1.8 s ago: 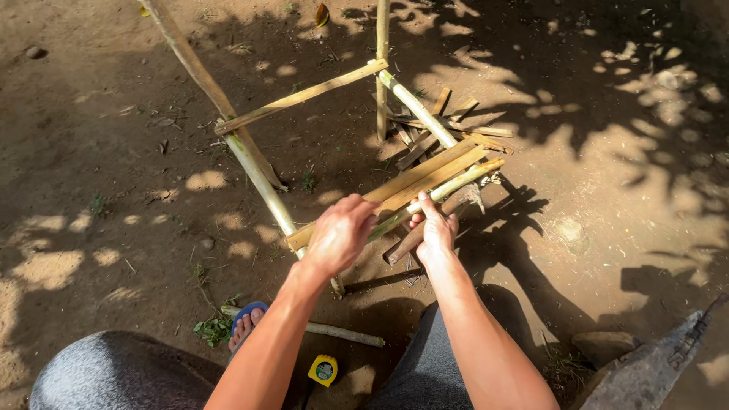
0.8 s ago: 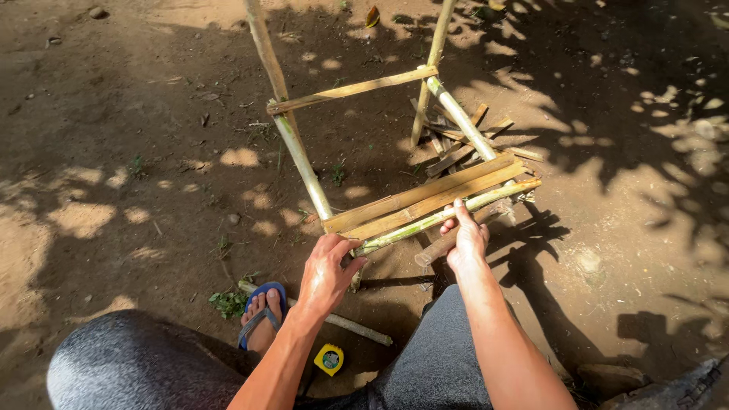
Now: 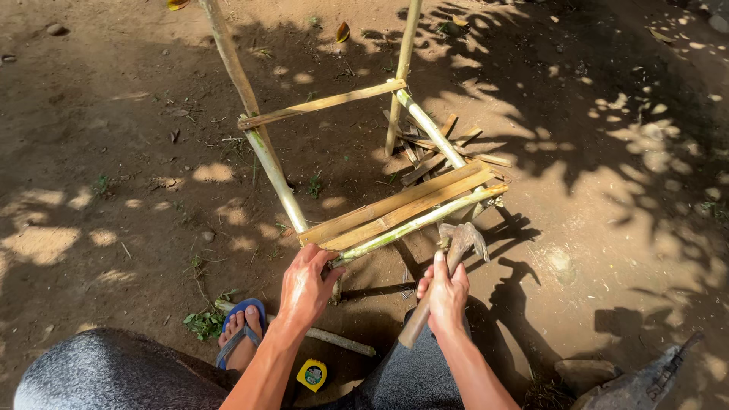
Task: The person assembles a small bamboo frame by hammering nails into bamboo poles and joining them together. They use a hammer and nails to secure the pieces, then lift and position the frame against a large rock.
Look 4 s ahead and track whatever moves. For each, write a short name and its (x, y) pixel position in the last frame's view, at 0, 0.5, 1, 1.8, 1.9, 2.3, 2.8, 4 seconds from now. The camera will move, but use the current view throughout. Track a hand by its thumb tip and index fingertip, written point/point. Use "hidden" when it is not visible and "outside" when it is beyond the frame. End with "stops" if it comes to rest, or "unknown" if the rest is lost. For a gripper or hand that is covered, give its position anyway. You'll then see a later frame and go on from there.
claw hammer with wooden handle: (444, 271) (397, 263) (407, 249) (384, 276) (395, 262) (380, 279) (380, 276) (391, 283)
right hand: (438, 252)/(435, 257) (382, 266)/(385, 251) (392, 257)/(394, 262) (370, 270)/(377, 274) (382, 267)/(383, 270) (368, 279)/(376, 262) (370, 273)/(377, 270) (369, 272)/(378, 280)

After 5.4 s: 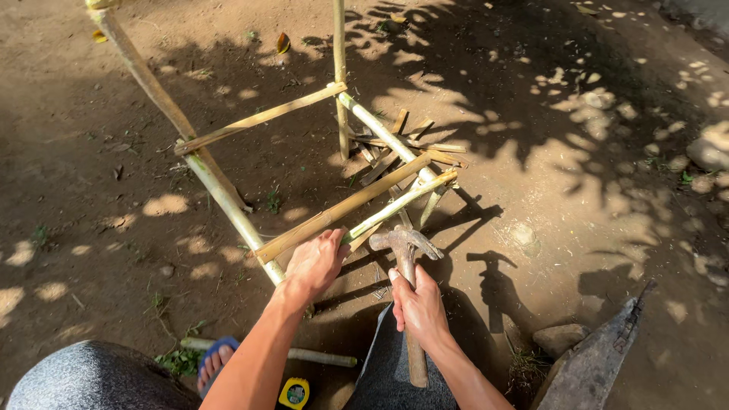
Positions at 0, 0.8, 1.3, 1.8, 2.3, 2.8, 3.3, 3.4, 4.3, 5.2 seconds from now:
claw hammer with wooden handle: (408, 285) (386, 257) (419, 247) (458, 189) (443, 188) (439, 187) (444, 185) (444, 184) (442, 186) (485, 160)
bamboo chair frame: (290, 154) (251, 117) (250, 110) (281, 128) (291, 136) (288, 132) (293, 133) (292, 133) (286, 133) (285, 130)
pale green round pole: (382, 214) (358, 201) (355, 197) (424, 163) (301, 249) (307, 241) (316, 234) (316, 234) (353, 209) (353, 213)
left hand: (345, 249)/(340, 232) (328, 229)/(329, 219) (346, 222)/(344, 198) (418, 186)/(411, 160) (420, 174)/(416, 165) (419, 177)/(415, 165) (428, 169)/(429, 159) (428, 171)/(427, 161) (433, 172)/(425, 161) (423, 172)/(425, 161)
right hand: (391, 270)/(393, 281) (382, 235)/(379, 242) (417, 225)/(414, 235) (448, 177)/(463, 169) (434, 182)/(445, 173) (434, 187)/(443, 174) (431, 180)/(445, 171) (432, 179)/(445, 170) (429, 184)/(442, 175) (475, 145)/(476, 147)

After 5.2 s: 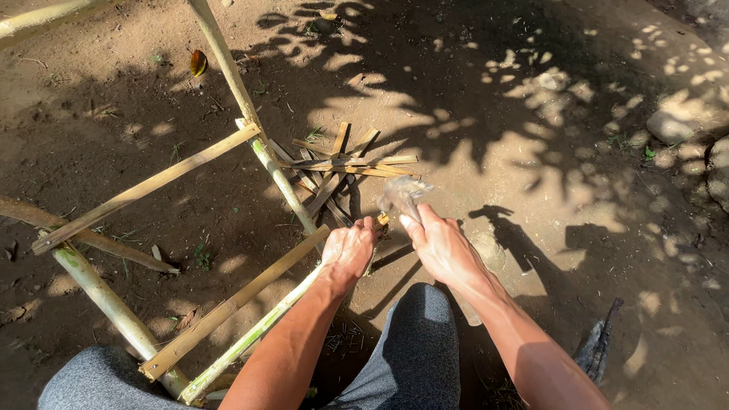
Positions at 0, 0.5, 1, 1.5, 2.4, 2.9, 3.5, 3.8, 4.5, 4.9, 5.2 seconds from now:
claw hammer with wooden handle: (424, 230) (420, 233) (417, 238) (420, 246) (407, 292) (396, 292) (396, 283) (401, 254) (393, 251) stops
bamboo chair frame: (182, 216) (178, 217) (178, 218) (180, 220) (187, 218) (187, 218) (183, 208) (183, 211) (188, 210) (193, 205) (194, 202)
pale green round pole: (281, 309) (281, 308) (282, 311) (284, 312) (290, 312) (298, 287) stops
left hand: (362, 236)/(363, 220) (366, 242)/(363, 226) (368, 239)/(365, 229) (368, 239)/(367, 230) (370, 253)/(368, 244) (326, 265)/(327, 267) (338, 244)/(343, 237) (344, 231)/(354, 235) (359, 230)/(361, 227) (354, 226)/(368, 213) (350, 215)/(374, 212)
right hand: (408, 217)/(413, 212) (405, 227)/(410, 227) (402, 231)/(414, 221) (403, 236)/(413, 227) (397, 277)/(400, 278) (388, 278)/(393, 278) (386, 268)/(392, 266) (387, 242)/(395, 233) (379, 240)/(392, 230) stops

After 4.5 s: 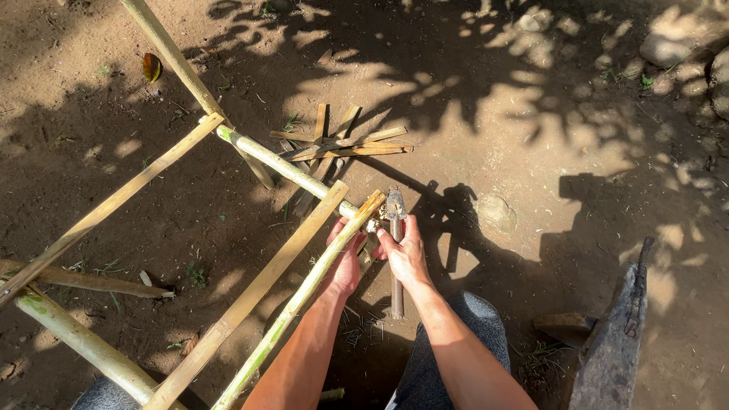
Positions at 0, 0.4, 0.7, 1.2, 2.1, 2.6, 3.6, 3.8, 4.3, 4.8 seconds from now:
bamboo chair frame: (154, 233) (157, 227) (160, 223) (162, 222) (162, 217) (162, 221) (154, 233) (159, 234) stops
wide flat bamboo slat: (247, 297) (247, 297) (247, 297) (247, 297) (247, 297) (247, 297) (247, 297) (247, 297) (247, 297) (275, 284)
left hand: (356, 224)/(358, 220) (351, 221)/(364, 205) (344, 210)/(369, 201) (337, 209)/(367, 199) (341, 200)/(369, 198) (339, 201)/(371, 203) (347, 209)/(374, 206) (352, 213)/(375, 209) (363, 250)/(372, 252) (329, 214)/(365, 188)
right hand: (380, 232)/(392, 219) (379, 233)/(391, 219) (379, 234)/(390, 222) (377, 234)/(388, 222) (379, 235)/(391, 225) (392, 229)/(394, 220) (368, 234)/(388, 214) stops

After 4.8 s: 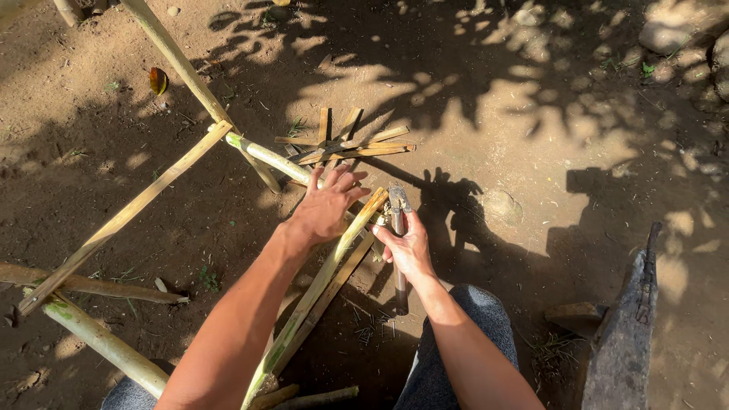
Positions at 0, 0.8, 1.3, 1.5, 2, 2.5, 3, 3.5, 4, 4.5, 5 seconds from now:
claw hammer with wooden handle: (400, 239) (404, 252) (401, 283) (408, 308) (406, 340) stops
bamboo chair frame: (165, 245) (169, 241) (169, 241) (169, 241) (158, 263) (180, 262) (180, 278) (180, 278) (131, 238) (179, 387) hidden
wide flat bamboo slat: (285, 285) (288, 280) (263, 313) (263, 313) (263, 313) (269, 349) (278, 369) (272, 376) outside hidden hidden
pale green round pole: (310, 298) (310, 298) (310, 298) (310, 298) (297, 346) (305, 369) (318, 390) (323, 388) outside hidden hidden
left hand: (334, 213)/(368, 186) (354, 207)/(371, 194) (323, 245)/(306, 215) (269, 264)/(244, 245) (121, 355)/(43, 372) (123, 399)/(128, 393) outside outside outside unknown
right hand: (373, 228)/(389, 209) (382, 237)/(397, 226) (394, 269)/(403, 269) (399, 299)/(411, 299) (392, 193)/(392, 191) (359, 228)/(368, 231) (365, 242)/(370, 250) (374, 253)/(376, 260) (478, 294)/(464, 302) unknown

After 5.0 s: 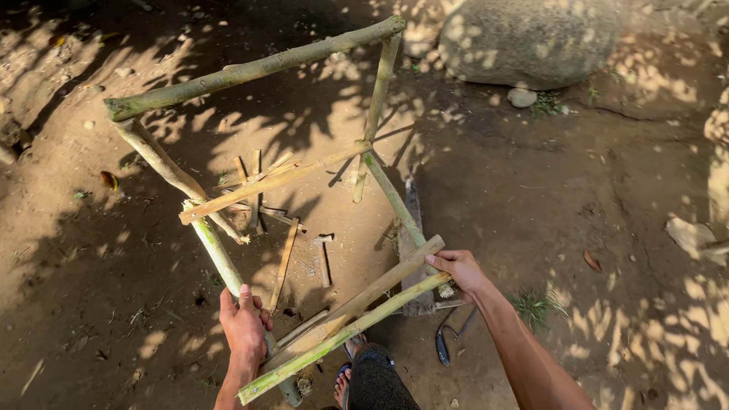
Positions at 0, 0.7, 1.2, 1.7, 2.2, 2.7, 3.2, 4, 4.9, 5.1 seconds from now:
bamboo chair frame: (296, 205) (504, 186) (612, 160) (621, 104) (581, 76) (531, 75) (521, 66) stops
wide flat bamboo slat: (355, 304) (538, 293) (630, 256) (635, 184) (601, 133) (546, 111) (527, 99) (523, 100) (525, 95) (526, 92)
pale green round pole: (345, 335) (501, 315) (590, 276) (599, 204) (571, 151) (525, 125) (508, 112) (506, 113) (505, 120) (506, 120)
left hand: (246, 286)/(247, 288) (434, 236)/(432, 238) (537, 204)/(534, 209) (552, 148)/(550, 155) (537, 115)/(535, 119) (493, 102)/(491, 106) (481, 90)/(478, 94) (473, 90)/(463, 94) (507, 100)/(500, 92) (514, 105)/(510, 98)
right hand: (429, 258)/(424, 261) (605, 283)/(592, 286) (696, 261)/(680, 264) (686, 187)/(670, 193) (634, 138)/(625, 145) (568, 117)/(564, 123) (551, 111)/(549, 118) (551, 106)/(548, 114) (558, 109)/(556, 111) (560, 110)/(557, 112)

